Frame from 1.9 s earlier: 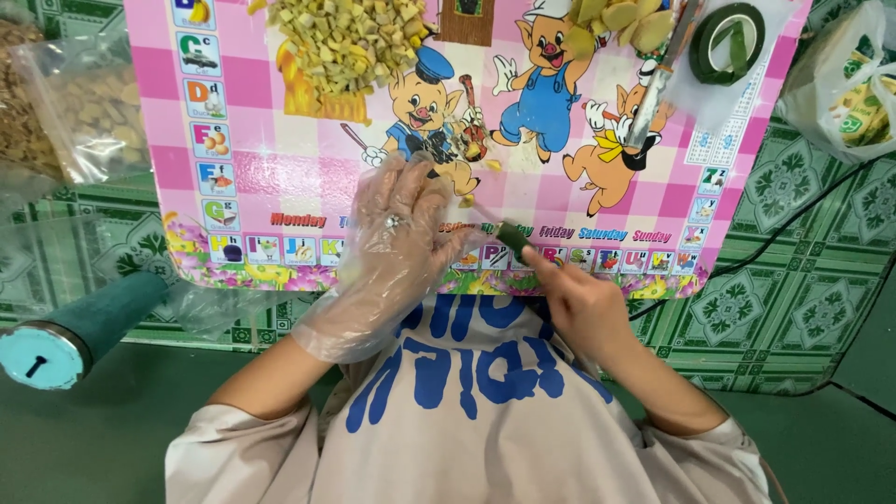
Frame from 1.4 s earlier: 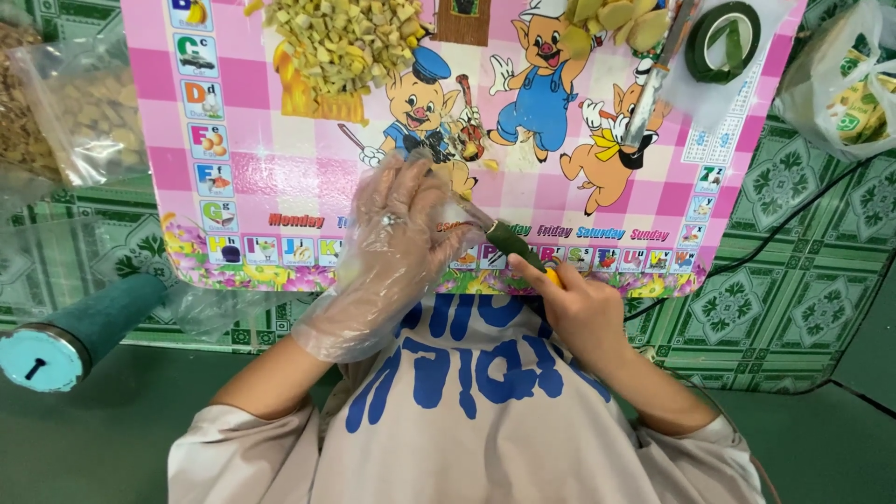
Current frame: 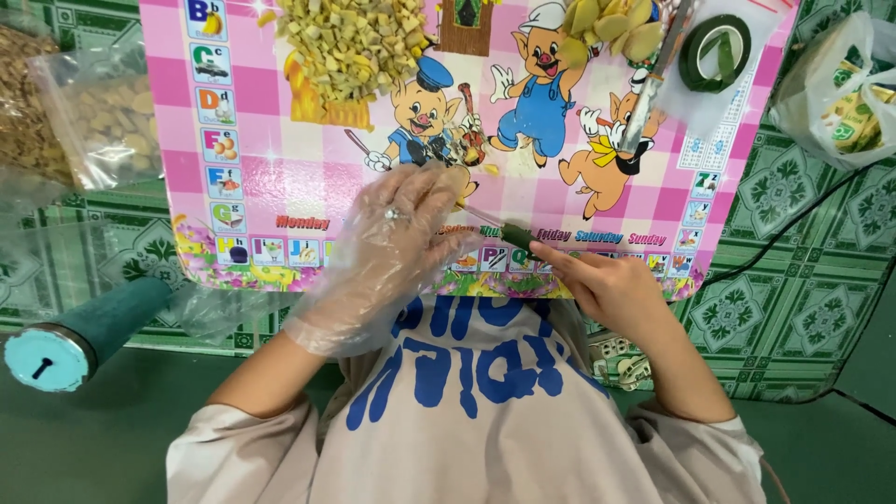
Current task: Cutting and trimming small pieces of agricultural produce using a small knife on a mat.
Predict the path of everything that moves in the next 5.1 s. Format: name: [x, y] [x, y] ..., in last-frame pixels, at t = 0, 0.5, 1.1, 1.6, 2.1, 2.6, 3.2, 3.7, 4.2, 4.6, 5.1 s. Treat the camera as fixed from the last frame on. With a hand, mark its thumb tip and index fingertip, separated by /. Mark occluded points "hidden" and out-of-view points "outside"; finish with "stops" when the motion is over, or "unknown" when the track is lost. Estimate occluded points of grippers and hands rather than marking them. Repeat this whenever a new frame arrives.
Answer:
small knife with green-taped yellow handle: [517, 235] [516, 234] [513, 230] [515, 226] [528, 231] [506, 230] [540, 239] [569, 214] [570, 211] [566, 211] [574, 207]
small yellow ginger piece: [459, 200] [468, 179] [460, 177] [464, 179] [459, 177] [461, 182] [460, 187] hidden hidden hidden hidden
left hand: [480, 238]/[455, 190] [468, 217]/[466, 185] [473, 210]/[453, 171] [461, 189]/[455, 182] [463, 209]/[444, 187] [466, 197]/[446, 182] [462, 201]/[446, 183] [450, 206]/[461, 167] [375, 97]/[357, 82] [367, 13]/[336, 72] [431, 144]/[379, 32]
right hand: [563, 268]/[533, 245] [560, 266]/[532, 230] [552, 273]/[521, 246] [560, 272]/[531, 233] [574, 278]/[544, 239] [550, 281]/[516, 242] [583, 284]/[556, 245] [590, 263]/[583, 221] [590, 261]/[590, 221] stops

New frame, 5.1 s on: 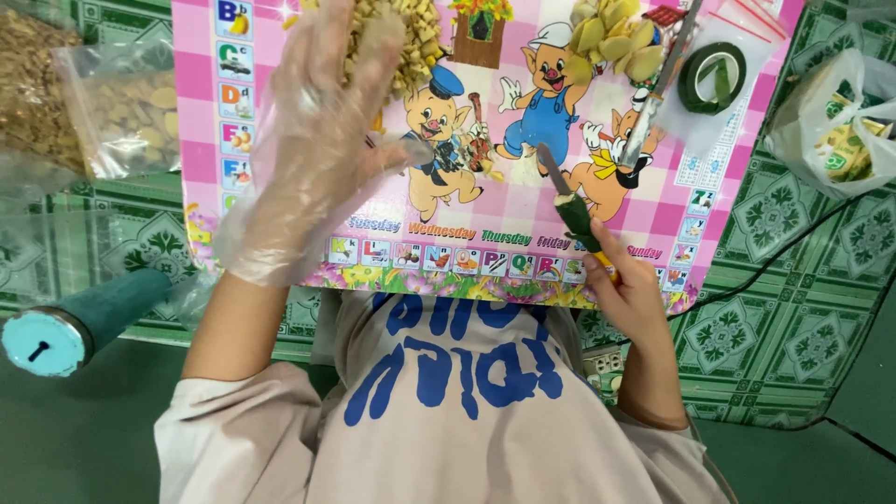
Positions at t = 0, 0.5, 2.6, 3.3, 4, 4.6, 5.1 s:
small knife with green-taped yellow handle: [574, 214] [568, 215] [501, 215] [498, 215] [499, 211] stops
left hand: [443, 141]/[405, 31] [397, 162]/outside [381, 192]/[397, 117] [409, 188]/[422, 147] [413, 188]/[427, 128] [414, 190]/[433, 129] [417, 194]/[431, 137]
right hand: [587, 262]/[590, 223] [584, 264]/[586, 227] [546, 249]/[514, 222] [545, 247]/[510, 220] [547, 247]/[511, 216] [540, 238]/[517, 219] [544, 236]/[514, 216]

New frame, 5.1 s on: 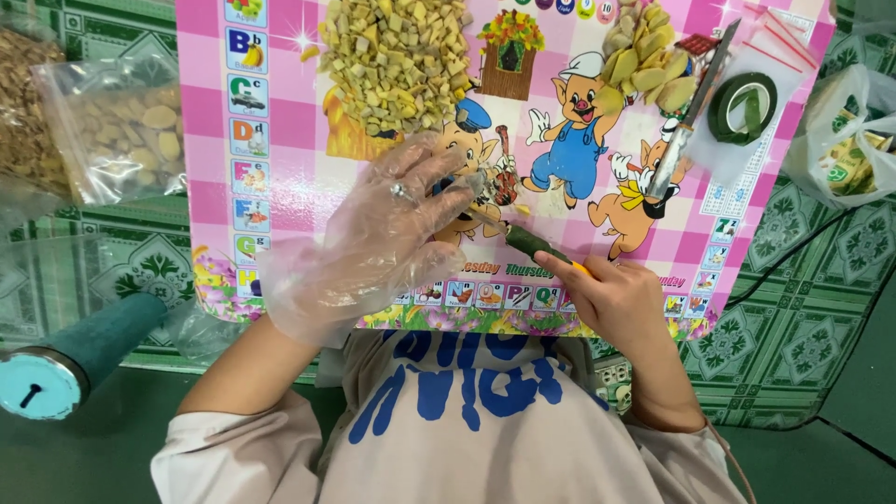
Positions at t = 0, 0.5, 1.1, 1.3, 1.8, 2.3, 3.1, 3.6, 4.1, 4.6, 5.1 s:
small knife with green-taped yellow handle: [524, 239] [518, 237] [519, 244] [521, 243] [530, 253] [604, 245] [604, 232] [585, 243] [569, 262] [584, 263] [570, 259]
left hand: [463, 248]/[473, 186] [472, 250]/[482, 173] [494, 244]/[489, 162] [484, 235]/[495, 182] [484, 239]/[482, 237] [449, 197]/[479, 177] [495, 172]/[482, 64] [521, 261]/[509, 211] [512, 274]/[508, 206] [525, 272]/[521, 217] [525, 270]/[515, 200]
right hand: [571, 269]/[542, 250] [568, 278]/[536, 247] [572, 284]/[541, 249] [570, 277]/[541, 250] [583, 286]/[543, 261] [642, 288]/[622, 259] [636, 286]/[623, 246] [612, 288]/[598, 253] [608, 303]/[586, 274] [620, 303]/[598, 272] [616, 288]/[586, 269]

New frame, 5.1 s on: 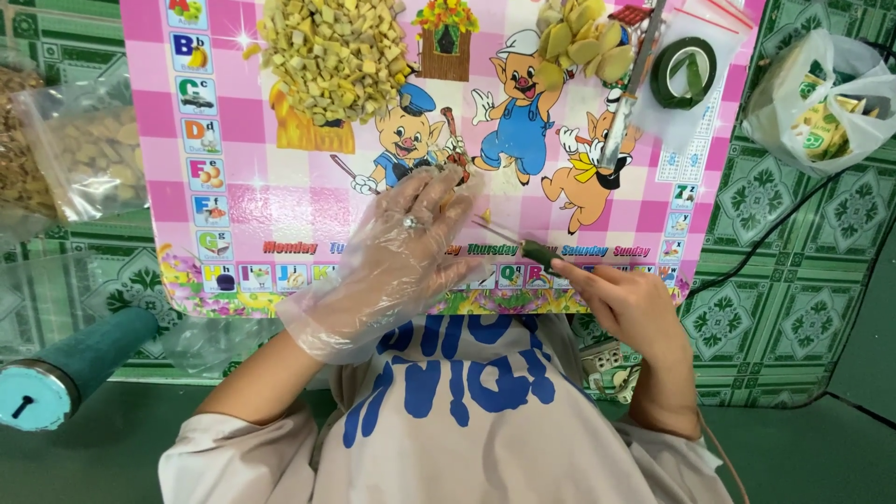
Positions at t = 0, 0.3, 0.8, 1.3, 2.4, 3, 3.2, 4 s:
small knife with green-taped yellow handle: [538, 252] [535, 243] [536, 239] [533, 245] [563, 244] [571, 241] [572, 241] [529, 253]
left hand: [483, 264]/[470, 197] [482, 264]/[467, 197] [485, 261]/[472, 192] [489, 258]/[477, 195] [396, 66]/[366, 54] [560, 69]/[573, 51] [578, 71]/[589, 62] [476, 257]/[459, 192]
right hand: [585, 278]/[553, 261] [588, 267]/[551, 252] [586, 263]/[549, 249] [571, 277]/[546, 245] [604, 286]/[584, 252] [603, 283]/[591, 250] [604, 283]/[593, 251] [573, 291]/[548, 261]

